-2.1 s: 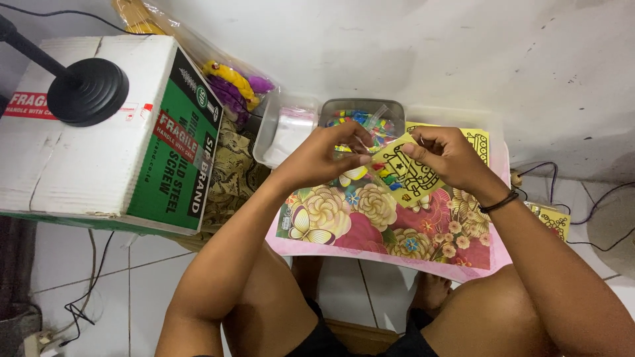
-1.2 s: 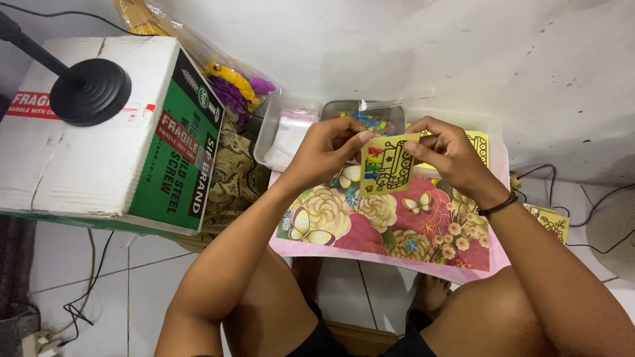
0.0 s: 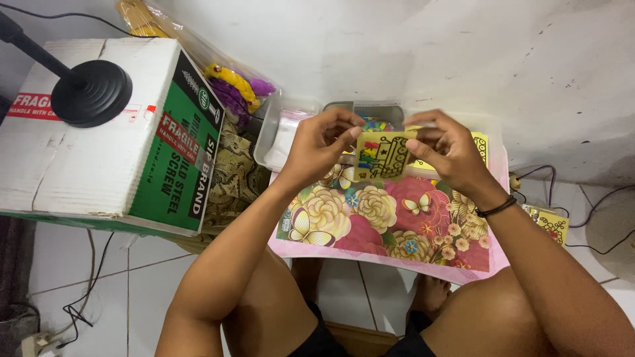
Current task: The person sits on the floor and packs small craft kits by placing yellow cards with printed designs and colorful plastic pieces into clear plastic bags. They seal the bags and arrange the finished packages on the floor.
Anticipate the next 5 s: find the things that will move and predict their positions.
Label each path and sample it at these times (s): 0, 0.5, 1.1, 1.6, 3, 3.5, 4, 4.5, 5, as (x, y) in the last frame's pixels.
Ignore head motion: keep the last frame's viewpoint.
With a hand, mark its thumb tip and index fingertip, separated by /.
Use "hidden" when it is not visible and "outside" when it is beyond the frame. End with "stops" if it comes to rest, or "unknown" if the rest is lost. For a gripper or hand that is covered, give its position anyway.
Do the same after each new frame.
bagged yellow card kit with colorful pieces: (383, 156) (379, 158) (381, 148) (389, 155) (486, 149) outside outside (598, 347) outside
left hand: (358, 130)/(361, 121) (356, 127)/(355, 119) (357, 130)/(358, 131) (360, 139)/(358, 119) (351, 187)/(354, 176) (350, 196)/(350, 181) (340, 197)/(343, 185) (329, 195)/(324, 186) (330, 196)/(325, 186)
right hand: (411, 143)/(409, 120) (408, 143)/(405, 123) (408, 138)/(409, 131) (420, 130)/(417, 127) (487, 129)/(483, 116) (630, 170)/(632, 152) outside (570, 348)/(578, 336) outside/(500, 355)

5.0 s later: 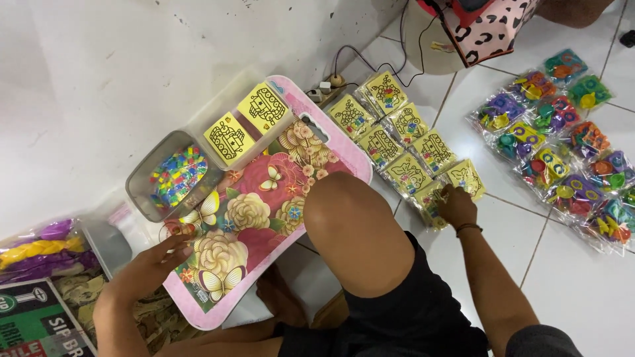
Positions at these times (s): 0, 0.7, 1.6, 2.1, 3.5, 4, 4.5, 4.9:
clear plastic bag: hidden hidden hidden hidden (138, 216) (136, 217) (86, 220) (158, 172)
left hand: (186, 251)/(185, 241) (186, 251)/(186, 241) (187, 253)/(188, 242) (187, 248)/(186, 238) (166, 231)/(164, 234) (157, 233)/(155, 234) (122, 233)/(117, 223) (182, 232)/(182, 217)
right hand: (441, 203)/(443, 196) (424, 200)/(425, 188) (424, 169)/(418, 150) (411, 120)/(410, 97) (235, 216)/(235, 206) (236, 202)/(230, 193) (180, 202)/(201, 186) (161, 173)/(153, 152)

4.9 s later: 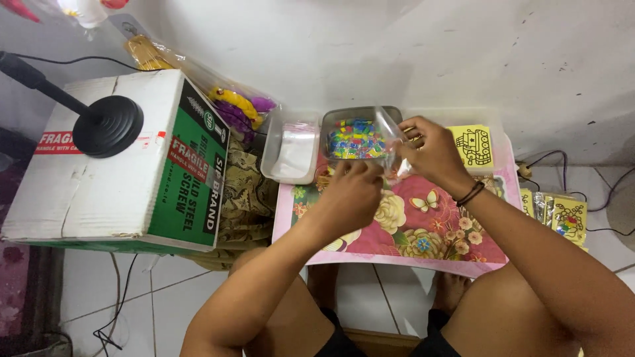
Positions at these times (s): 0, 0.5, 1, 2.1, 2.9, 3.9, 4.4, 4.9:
clear plastic bag: (393, 144) (390, 151) (388, 165) (365, 168) (361, 163) (366, 181) (368, 190) (366, 179)
left hand: (369, 196)/(375, 185) (380, 169)/(374, 140) (381, 169)/(383, 168) (351, 175)/(350, 178) (353, 171)/(354, 169) (363, 177)/(362, 182) (367, 194)/(368, 192) (365, 171)/(361, 176)
right hand: (394, 146)/(397, 127) (412, 137)/(413, 133) (397, 150)/(404, 143) (433, 155)/(438, 146) (449, 136)/(447, 132) (437, 113)/(430, 107) (429, 117)/(425, 111) (428, 118)/(425, 113)

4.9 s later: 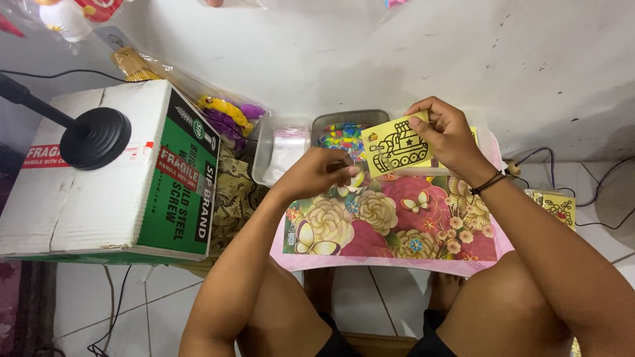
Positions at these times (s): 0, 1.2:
clear plastic bag: (355, 180) (363, 165)
yellow card with tank drawing: (397, 145) (369, 157)
left hand: (354, 173)/(350, 177) (359, 160)/(358, 164)
right hand: (413, 119)/(410, 114) (400, 128)/(393, 130)

